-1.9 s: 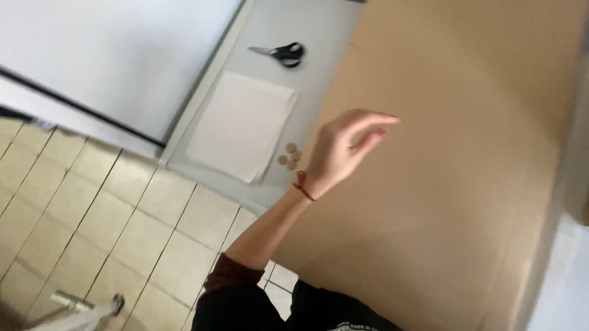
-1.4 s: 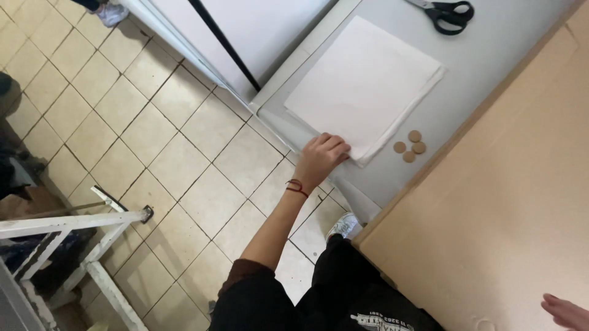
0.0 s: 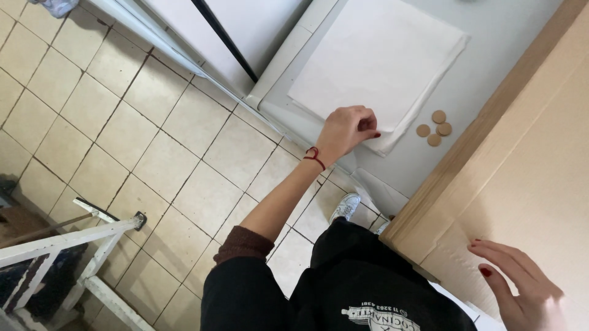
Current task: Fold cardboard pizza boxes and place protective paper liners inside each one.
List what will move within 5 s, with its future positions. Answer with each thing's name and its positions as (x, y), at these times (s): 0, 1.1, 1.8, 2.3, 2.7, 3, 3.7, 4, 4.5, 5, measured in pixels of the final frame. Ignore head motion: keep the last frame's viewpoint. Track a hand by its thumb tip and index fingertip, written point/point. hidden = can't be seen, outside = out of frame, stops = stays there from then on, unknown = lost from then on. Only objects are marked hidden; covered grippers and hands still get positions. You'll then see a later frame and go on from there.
left hand: (377, 136)/(370, 132) (372, 136)/(374, 129) (381, 135)/(368, 131) (379, 132)/(376, 126) (373, 131)/(378, 124) (367, 130)/(375, 124) (378, 128)/(375, 126) (386, 115)/(378, 119) (386, 117)/(382, 121) (383, 113)/(381, 116)
right hand: (479, 269)/(474, 249) (473, 268)/(470, 248) (411, 153)/(407, 133) (400, 130)/(395, 111) (400, 128)/(396, 114) (402, 128)/(399, 114) (401, 129)/(398, 114) (401, 129)/(397, 113) (400, 129)/(396, 113) (397, 132)/(390, 113)

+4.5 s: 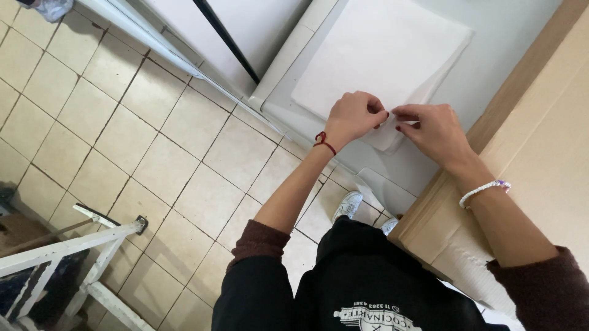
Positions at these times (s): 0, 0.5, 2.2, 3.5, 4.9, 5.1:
brown cardboard pizza box: (538, 161) (538, 161) (538, 161) (538, 161) (579, 161) (553, 158)
translucent white paper liner sheet: (381, 66) (381, 64) hidden outside outside outside
left hand: (384, 114)/(380, 118) (380, 110)/(379, 113) outside (568, 181)/outside (503, 136)/(501, 107) (509, 142)/(526, 123)
right hand: (398, 126)/(394, 109) (396, 129)/(389, 111) (462, 63)/outside outside unknown

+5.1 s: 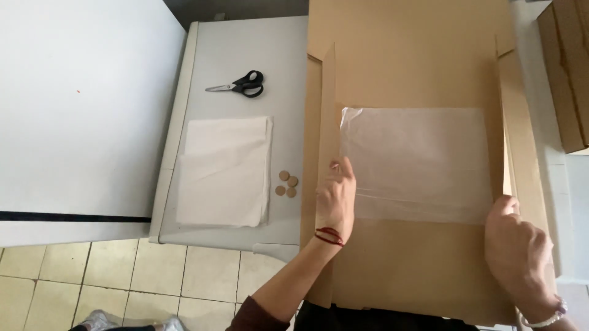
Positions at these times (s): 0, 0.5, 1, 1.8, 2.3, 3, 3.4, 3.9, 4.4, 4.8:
brown cardboard pizza box: (416, 152) (417, 159) (418, 170) (427, 201) (421, 201) (422, 194) (423, 195) (426, 196) (428, 192) (414, 179)
left hand: (333, 178)/(330, 162) (303, 246)/(317, 215) (315, 259)/(299, 219) (339, 272)/(319, 211) (325, 262)/(312, 205) (329, 241)/(312, 206) (341, 274)/(340, 246) (341, 267)/(338, 265) (348, 270)/(345, 258) (401, 276)/(406, 273)
right hand: (504, 224)/(522, 212) (536, 305)/(528, 265) (531, 321)/(532, 298) (526, 305)/(525, 296) (522, 287)/(510, 285) (502, 280)/(511, 278) (463, 304)/(468, 279) (465, 302)/(475, 300) (473, 299)/(468, 275) (448, 288)/(444, 269)

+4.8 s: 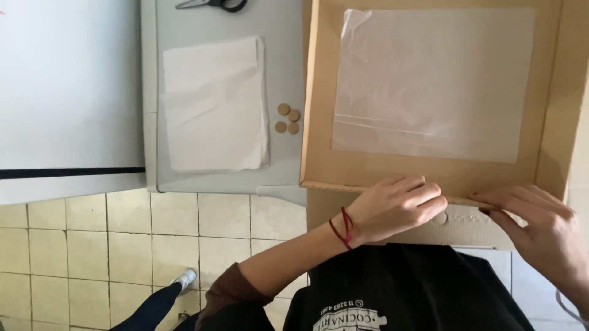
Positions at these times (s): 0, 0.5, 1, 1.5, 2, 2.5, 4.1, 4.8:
brown cardboard pizza box: (437, 92) (445, 94) (442, 92) (435, 80) (427, 93) (433, 89) (455, 129) (455, 121)
small round cardboard cutout: (440, 216) (285, 112) hidden hidden hidden hidden (279, 100) (279, 100)
left hand: (430, 205)/(438, 202) (291, 106)/(288, 105) outside (315, 9)/outside (312, 13)/outside outside (339, 228)/(289, 126) (334, 230)/(348, 177)
right hand: (484, 212)/(480, 193) (503, 241)/(496, 228) outside outside outside outside (541, 227)/(556, 174) (506, 246)/(533, 210)

